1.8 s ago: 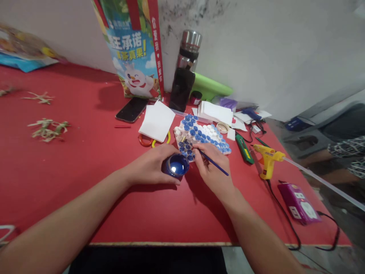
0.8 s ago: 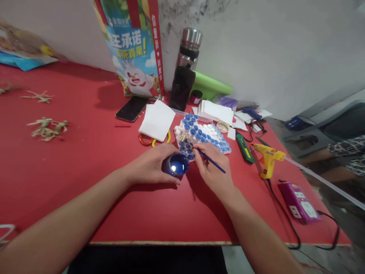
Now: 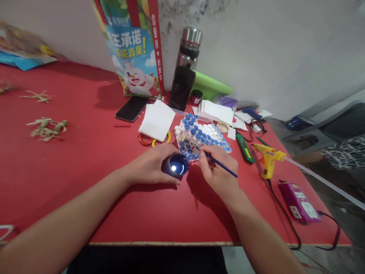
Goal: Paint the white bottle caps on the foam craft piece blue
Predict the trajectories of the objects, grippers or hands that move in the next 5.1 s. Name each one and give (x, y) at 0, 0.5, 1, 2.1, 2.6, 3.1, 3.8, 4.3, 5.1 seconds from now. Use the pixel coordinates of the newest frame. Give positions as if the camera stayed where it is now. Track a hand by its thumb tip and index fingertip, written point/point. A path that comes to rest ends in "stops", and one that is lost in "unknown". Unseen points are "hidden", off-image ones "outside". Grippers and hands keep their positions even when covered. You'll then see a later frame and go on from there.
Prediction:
blue paintbrush: (215, 161) (213, 157) (216, 156) (215, 155) (220, 162) (239, 145) (245, 143) (248, 139) (248, 139)
left hand: (181, 186)/(182, 158) (181, 186)/(182, 158) (181, 186)/(182, 158) (180, 186)/(182, 158) (180, 185)/(182, 158) (177, 187)/(182, 151) (148, 114)/(168, 138) (142, 85)/(160, 111) (175, 92)/(182, 113)
right hand: (204, 153)/(198, 153) (202, 151)/(196, 151) (201, 150)/(196, 150) (203, 149)/(198, 149) (203, 153)/(197, 151) (238, 140)/(233, 143) (246, 139)/(241, 141) (252, 135)/(252, 138) (247, 134)/(241, 136)

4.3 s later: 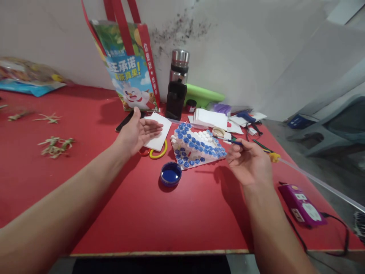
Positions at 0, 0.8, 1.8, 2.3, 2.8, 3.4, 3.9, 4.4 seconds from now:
blue paintbrush: (238, 144) (238, 144) (235, 138) (238, 138) (237, 139) (238, 141) (246, 142) (252, 146)
left hand: (138, 103)/(155, 124) (167, 107)/(177, 123) (175, 128)/(183, 135) (165, 133)/(173, 142) (168, 137)/(178, 141) (172, 140)/(180, 142) (169, 144)/(173, 139) (167, 184)/(164, 157)
right hand: (242, 140)/(242, 143) (237, 139)/(233, 142) (237, 136)/(237, 137) (242, 141)/(246, 143) (239, 140)/(244, 144) (238, 140)/(242, 143) (244, 138)/(248, 142) (252, 133)/(256, 147)

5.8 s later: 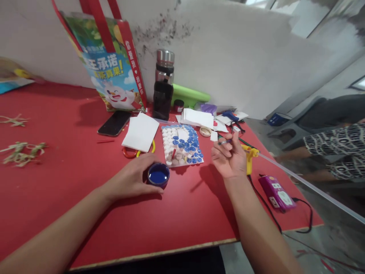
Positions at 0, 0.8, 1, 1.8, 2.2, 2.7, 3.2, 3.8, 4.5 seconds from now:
blue paintbrush: (228, 142) (213, 160) (206, 164) (196, 164) (196, 163) (195, 165) (206, 162) (220, 158) (220, 145)
left hand: (165, 193)/(162, 170) (162, 194)/(166, 174) (165, 194)/(167, 175) (165, 196)/(169, 173) (165, 197)/(169, 172) (165, 197)/(169, 172) (166, 196)/(167, 172) stops
right hand: (233, 128)/(229, 137) (199, 160)/(193, 168) (187, 167)/(183, 174) (181, 167)/(178, 173) (181, 167)/(178, 174) (179, 169)/(175, 175) (188, 165)/(184, 172) (204, 157)/(199, 165) (210, 143)/(209, 156)

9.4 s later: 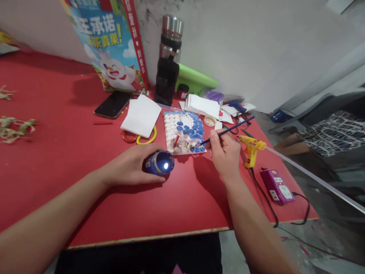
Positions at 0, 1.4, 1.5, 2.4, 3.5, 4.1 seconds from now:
blue paint jar: (159, 163) (159, 163) (159, 163) (159, 163) (154, 157) (156, 158)
blue paintbrush: (225, 132) (224, 133) (224, 133) (231, 131) (219, 145) (197, 153)
left hand: (165, 179)/(167, 159) (165, 179)/(166, 159) (165, 179)/(166, 159) (165, 179)/(167, 158) (160, 170)/(162, 152) (161, 172)/(164, 153)
right hand: (211, 131)/(210, 142) (211, 132)/(210, 142) (211, 132)/(210, 142) (219, 129)/(216, 141) (199, 145)/(200, 149) (180, 152)/(179, 158)

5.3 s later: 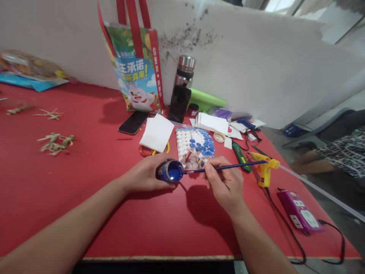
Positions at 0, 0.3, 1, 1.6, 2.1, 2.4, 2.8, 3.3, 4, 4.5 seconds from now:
blue paintbrush: (225, 167) (224, 167) (238, 175) (235, 171) (231, 170) (231, 169) (235, 167) (233, 168) (232, 167) (235, 166)
right hand: (207, 165)/(204, 173) (206, 165)/(204, 172) (218, 167)/(210, 168) (220, 164)/(212, 167) (217, 164)/(209, 168) (218, 164)/(210, 168) (222, 162)/(214, 165) (218, 161)/(210, 167) (219, 161)/(212, 166) (221, 160)/(214, 167)

